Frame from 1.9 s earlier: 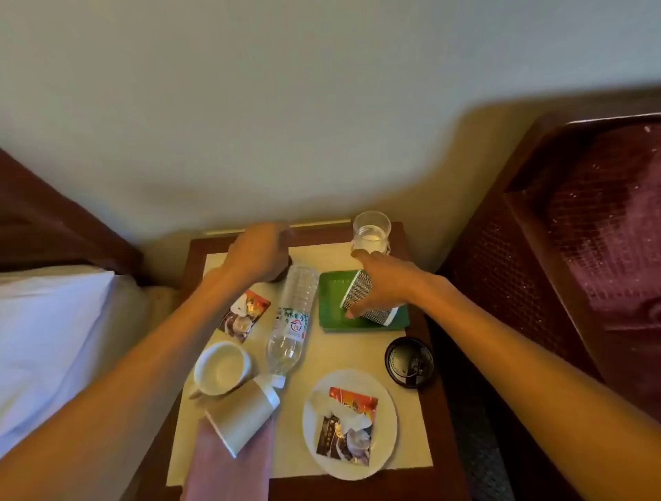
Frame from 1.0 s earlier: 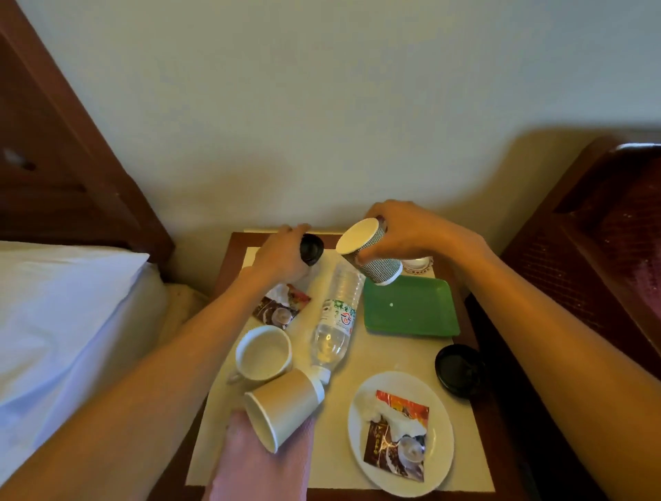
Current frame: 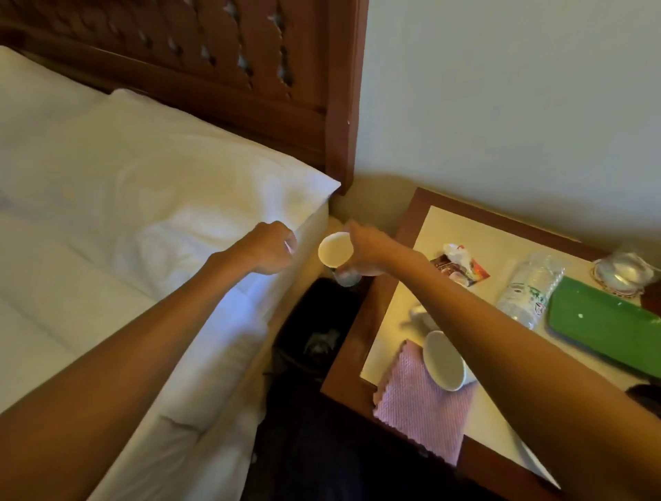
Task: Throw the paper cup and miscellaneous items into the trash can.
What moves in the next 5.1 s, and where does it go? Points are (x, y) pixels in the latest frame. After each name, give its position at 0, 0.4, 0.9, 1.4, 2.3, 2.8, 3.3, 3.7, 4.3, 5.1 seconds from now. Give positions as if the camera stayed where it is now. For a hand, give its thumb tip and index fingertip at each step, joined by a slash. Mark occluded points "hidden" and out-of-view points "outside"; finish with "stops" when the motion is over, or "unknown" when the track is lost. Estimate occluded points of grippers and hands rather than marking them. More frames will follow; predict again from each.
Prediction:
patterned paper cup: (341, 258) (317, 335) (317, 335) (317, 335) (317, 335) (317, 335) (317, 335) hidden hidden hidden
brown paper cup: (452, 361) (452, 361) (452, 361) (452, 361) (452, 361) (371, 258) (337, 268) (315, 322) hidden hidden
small crumpled white tissue: (458, 256) (458, 256) (458, 256) (463, 257) (411, 268) (320, 266) hidden hidden hidden hidden
long crumpled white tissue: (561, 416) (561, 416) (561, 416) (561, 416) (561, 416) (561, 416) (561, 416) (561, 416) (561, 416) (577, 426)
left hand: (287, 255)/(294, 248) (302, 243)/(313, 241) (470, 246)/(472, 247) (468, 253)/(476, 255) (435, 258)/(437, 253) (322, 255)/(325, 251) (294, 297)/(299, 285) (282, 285)/(288, 282) (490, 279)/(503, 276) (595, 440)/(600, 438)
right hand: (336, 277)/(344, 227) (356, 269)/(357, 254) (521, 255)/(517, 248) (522, 279)/(518, 267) (453, 377)/(478, 316) (355, 262)/(383, 246) (322, 268)/(343, 244) (302, 302)/(322, 276) (549, 307)/(552, 305) outside

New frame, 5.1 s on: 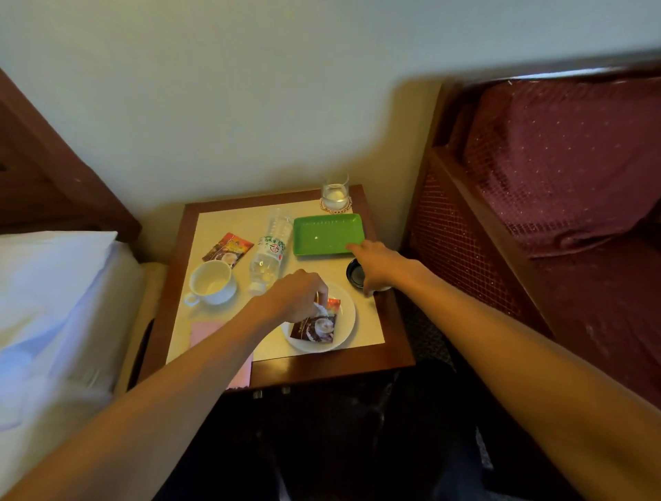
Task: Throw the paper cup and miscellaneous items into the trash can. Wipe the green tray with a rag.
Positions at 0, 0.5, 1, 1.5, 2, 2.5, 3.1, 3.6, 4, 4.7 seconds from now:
long crumpled white tissue: (321, 308) (276, 275) (154, 272) (126, 337) hidden hidden hidden hidden hidden hidden
black cup lid: (360, 275) (351, 269) (204, 245) (123, 285) (133, 335) hidden hidden hidden hidden hidden
pink rag: (222, 351) (222, 351) (222, 351) (222, 351) (222, 351) (222, 351) (222, 351) (226, 361) (241, 307) (348, 234)
left hand: (317, 309)/(322, 306) (274, 264)/(274, 263) (139, 256)/(140, 258) (116, 324)/(113, 328) (102, 361)/(107, 356) (74, 322)/(86, 320) (203, 287)/(210, 284) (237, 356)/(242, 325) (250, 281)/(240, 275) (285, 269)/(265, 244)
right hand: (369, 299)/(350, 246) (349, 289)/(343, 255) (173, 265)/(190, 229) (98, 307)/(108, 272) (126, 354)/(132, 320) (96, 315)/(99, 313) (241, 286)/(242, 281) (286, 306)/(285, 301) (263, 315)/(274, 293) (357, 216)/(361, 207)

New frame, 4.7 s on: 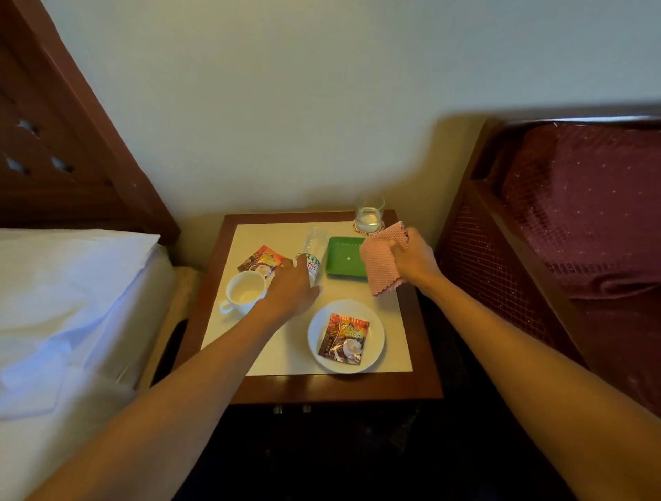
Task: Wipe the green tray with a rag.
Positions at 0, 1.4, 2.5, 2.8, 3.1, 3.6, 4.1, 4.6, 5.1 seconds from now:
pink rag: (383, 258) (383, 242) (349, 215) (319, 196) (281, 208) (274, 201) (274, 213) (309, 200) (290, 195)
clear plastic water bottle: (311, 259) (334, 190) (317, 174) stops
green tray: (356, 258) (356, 258) (335, 226) (317, 211) (290, 212) (291, 207) (294, 200) (272, 181) (265, 183)
left hand: (318, 286)/(301, 260) (342, 181)/(323, 164) (308, 217)/(322, 218) (267, 196)/(295, 202) (229, 194)/(270, 199) (208, 167)/(281, 186) (226, 166)/(276, 180) (199, 154)/(239, 159) (202, 157)/(235, 165)
right hand: (394, 241)/(398, 233) (396, 223)/(399, 220) (331, 231)/(338, 225) (290, 223)/(296, 189) (264, 244)/(254, 210) (241, 235)/(241, 190) (246, 244)/(238, 207) (274, 233)/(280, 201) (263, 232)/(264, 191)

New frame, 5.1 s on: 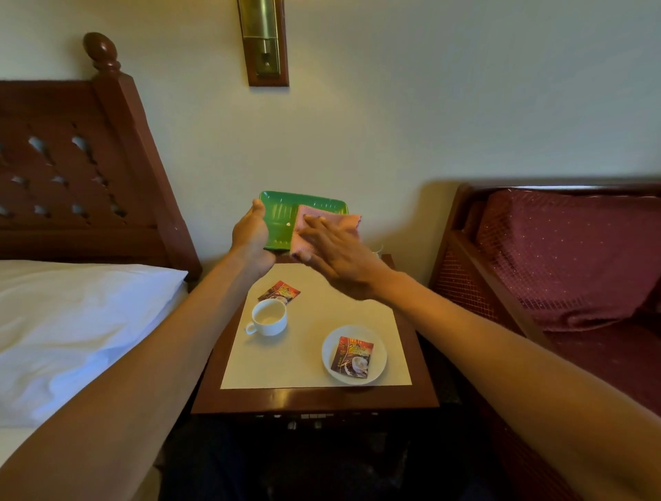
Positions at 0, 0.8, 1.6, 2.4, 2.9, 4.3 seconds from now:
pink rag: (323, 229) (324, 230) (305, 250) (307, 253) (322, 257) (328, 241)
green tray: (303, 222) (328, 241) (316, 248) (316, 248) (305, 239) (304, 242)
left hand: (261, 204)/(283, 210) (277, 204)/(312, 220) (258, 201)/(306, 227) (269, 213)/(304, 233) (264, 216)/(282, 226) (273, 214)/(288, 225)
right hand: (305, 253)/(303, 228) (300, 252)/(299, 222) (286, 281)/(280, 244) (285, 280)/(279, 247) (301, 282)/(296, 251) (308, 267)/(307, 234)

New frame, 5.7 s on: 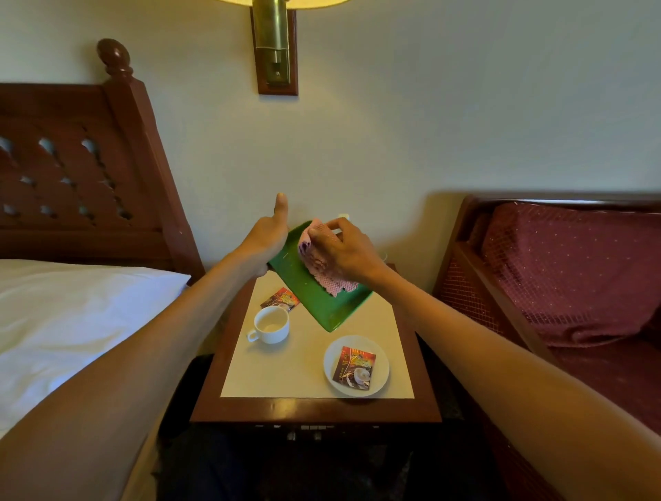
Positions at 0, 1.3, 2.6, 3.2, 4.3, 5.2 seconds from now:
pink rag: (325, 262) (325, 257) (344, 259) (360, 241) (340, 240) (358, 242)
green tray: (322, 277) (306, 252) (311, 228) (338, 232) (328, 207) (320, 214)
left hand: (284, 191)/(292, 234) (291, 196)/(287, 222) (288, 208)/(289, 219) (328, 221)/(327, 226) (312, 204)/(315, 213) (304, 204)/(300, 206)
right hand: (311, 227)/(320, 231) (324, 222)/(320, 242) (348, 226)/(344, 246) (361, 214)/(360, 234) (348, 213)/(347, 226) (354, 209)/(356, 227)

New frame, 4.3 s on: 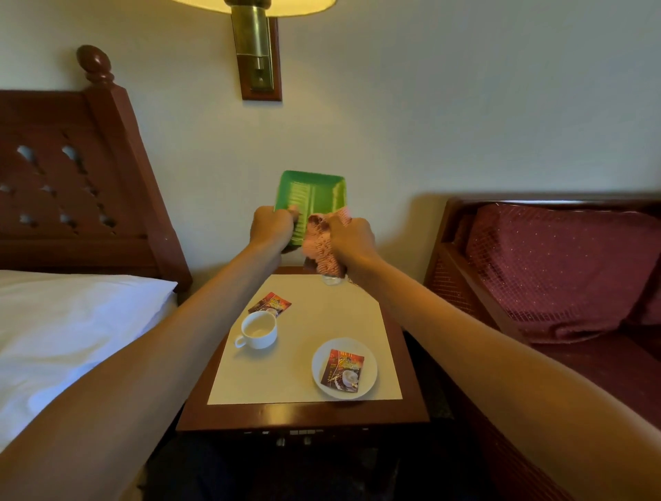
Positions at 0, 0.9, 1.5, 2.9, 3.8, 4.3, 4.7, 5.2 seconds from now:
pink rag: (324, 244) (342, 245) (369, 224) (351, 233) (332, 213) (336, 217) (332, 226) (330, 221)
green tray: (311, 211) (304, 218) (319, 219) (327, 209) (343, 255) (335, 248) (325, 208) (311, 198)
left hand: (294, 209)/(298, 217) (287, 208)/(283, 211) (297, 219)/(300, 219) (320, 222)/(322, 213) (320, 192)/(335, 202) (310, 183)/(326, 194) (288, 166)/(305, 176) (268, 161)/(287, 170)
right hand: (331, 217)/(330, 230) (336, 213)/(339, 231) (355, 201)/(355, 215) (355, 213)/(345, 221) (330, 203)/(340, 185) (313, 226)/(327, 184) (310, 236)/(325, 193) (312, 228)/(331, 189)

